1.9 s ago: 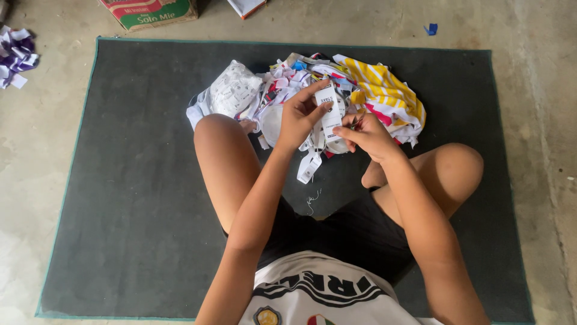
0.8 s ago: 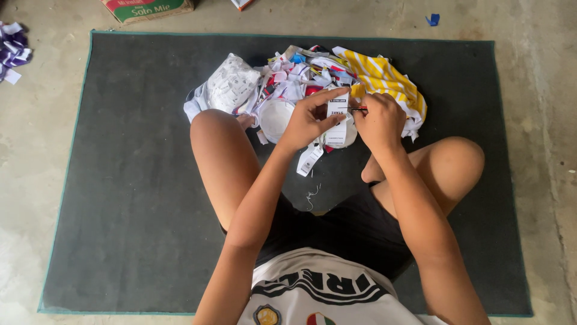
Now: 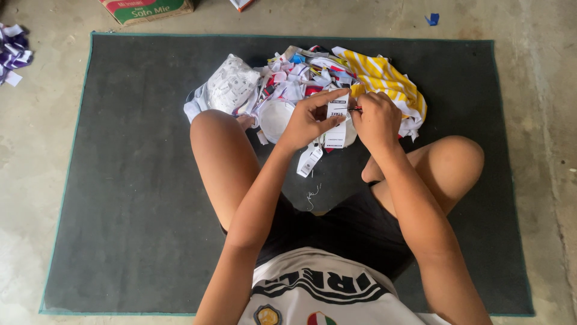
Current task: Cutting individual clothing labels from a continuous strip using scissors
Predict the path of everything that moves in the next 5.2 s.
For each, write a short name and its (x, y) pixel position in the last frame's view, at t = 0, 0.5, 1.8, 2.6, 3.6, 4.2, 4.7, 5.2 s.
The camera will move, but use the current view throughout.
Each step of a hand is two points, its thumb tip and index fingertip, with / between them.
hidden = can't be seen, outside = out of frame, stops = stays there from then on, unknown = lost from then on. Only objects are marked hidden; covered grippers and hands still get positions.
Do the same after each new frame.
small scissors with red and green handles: (354, 109) (353, 109) (352, 110) (375, 91) (444, 76) (430, 81) (407, 86) (390, 87)
white printed label strip: (336, 116) (336, 117) (337, 117) (338, 104) (385, 87) (376, 98) (360, 108) (354, 127)
single white clothing label: hidden hidden hidden (333, 135) (321, 125) hidden hidden hidden
left hand: (343, 121)/(347, 91) (343, 121)/(347, 90) (344, 122)/(348, 91) (340, 125)/(344, 98) (327, 134)/(329, 110) (292, 111)/(290, 107) (347, 106)/(348, 86) (350, 127)/(358, 94)
right hand: (358, 110)/(363, 114) (358, 110)/(362, 113) (357, 113)/(358, 111) (356, 93)/(347, 85) (422, 66)/(408, 60) (403, 75)/(392, 72) (375, 85)/(366, 81) (367, 95)/(366, 79)

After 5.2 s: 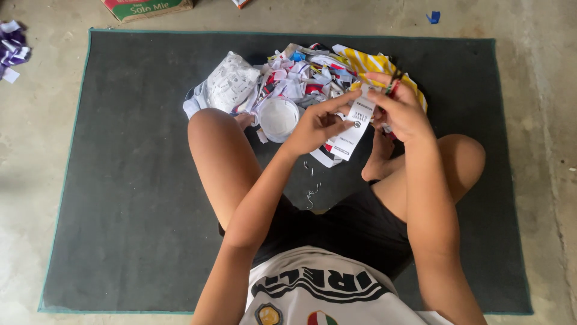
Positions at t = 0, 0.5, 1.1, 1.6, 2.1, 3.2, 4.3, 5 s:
small scissors with red and green handles: (392, 84) (380, 86) (367, 98) (364, 104) (358, 105) (356, 107) (353, 107) (401, 81)
white printed label strip: (355, 125) (352, 121) (340, 114) (339, 115) (340, 118) (341, 118) (344, 103) (363, 102)
single white clothing label: hidden hidden hidden hidden hidden hidden (341, 133) (338, 151)
left hand: (351, 124)/(360, 91) (347, 110)/(354, 97) (340, 111)/(343, 85) (346, 115)/(347, 87) (348, 117)/(350, 90) (349, 120)/(353, 91) (349, 121)/(353, 92) (351, 138)/(361, 114)
right hand: (368, 92)/(368, 76) (366, 98)/(365, 96) (363, 106)/(372, 106) (367, 106)/(376, 108) (361, 107)/(369, 108) (362, 109)/(368, 109) (357, 112)/(364, 109) (380, 81)/(360, 76)

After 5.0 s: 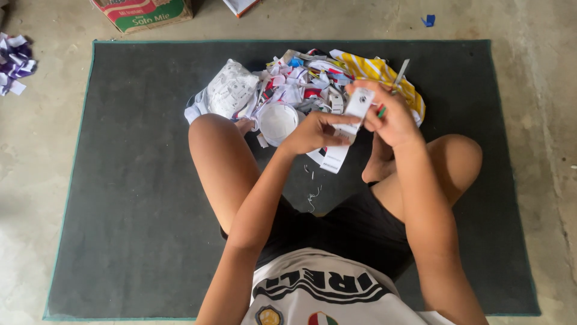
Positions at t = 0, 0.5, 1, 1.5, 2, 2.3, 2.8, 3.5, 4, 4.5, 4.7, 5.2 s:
small scissors with red and green handles: (395, 85) (467, 80) (432, 88) (420, 88) (412, 91) (437, 82) (407, 84) (378, 97) (362, 107) (357, 106) stops
white printed label strip: (359, 106) (386, 102) (385, 106) (376, 111) (368, 115) (371, 123) (356, 136) (332, 119) (333, 118) (334, 118) (333, 116) (338, 120)
single white clothing label: (335, 154) (316, 153) hidden hidden hidden hidden hidden hidden hidden hidden hidden hidden
left hand: (348, 142)/(357, 118) (325, 144)/(333, 131) (287, 137)/(282, 131) (286, 123)/(281, 115) (354, 131)/(357, 111) (352, 151)/(362, 116) (352, 149)/(367, 119) (338, 121)/(336, 88) (340, 121)/(339, 88) (342, 119)/(340, 87) (342, 118)/(339, 85) (348, 122)/(345, 90)
right hand: (374, 85)/(355, 80) (442, 69)/(424, 66) (407, 79)/(400, 76) (395, 85)/(389, 82) (385, 90)/(370, 86) (409, 74)/(400, 69) (392, 92)/(394, 76) (368, 98)/(375, 106) (354, 106)/(369, 117) (363, 110)/(368, 111) (365, 109)/(371, 110) (360, 114)/(365, 112)

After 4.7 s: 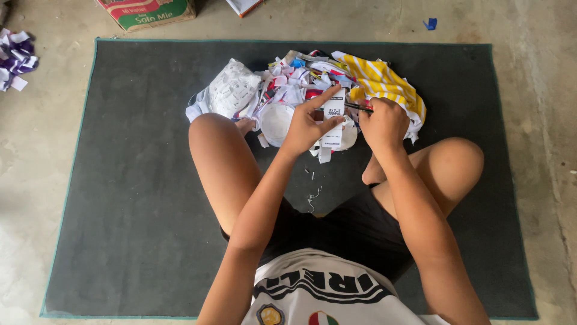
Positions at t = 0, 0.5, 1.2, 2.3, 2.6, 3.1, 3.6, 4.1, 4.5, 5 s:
small scissors with red and green handles: (358, 107) (356, 111) (356, 113) (355, 113) (355, 112) (355, 113) (363, 105) (394, 88) (430, 45) (400, 85)
white printed label strip: (334, 117) (339, 121) (339, 122) (340, 121) (340, 121) (340, 121) (341, 101) (357, 102) (376, 81) (358, 106)
single white clothing label: hidden hidden hidden hidden hidden hidden (335, 132) (340, 147) (322, 144) hidden
left hand: (342, 119)/(339, 86) (348, 123)/(346, 91) (347, 123)/(346, 90) (348, 124)/(346, 91) (348, 124)/(347, 91) (348, 125)/(347, 92) (346, 123)/(344, 90) (350, 139)/(359, 111) (334, 137)/(338, 113) (280, 128)/(283, 127)
right hand: (365, 111)/(371, 112) (360, 115)/(365, 114) (359, 116)/(364, 117) (358, 116)/(364, 114) (358, 118)/(363, 113) (359, 115)/(364, 115) (359, 106)/(365, 112) (369, 85)/(355, 80) (397, 51)/(390, 53) (375, 83)/(367, 86)

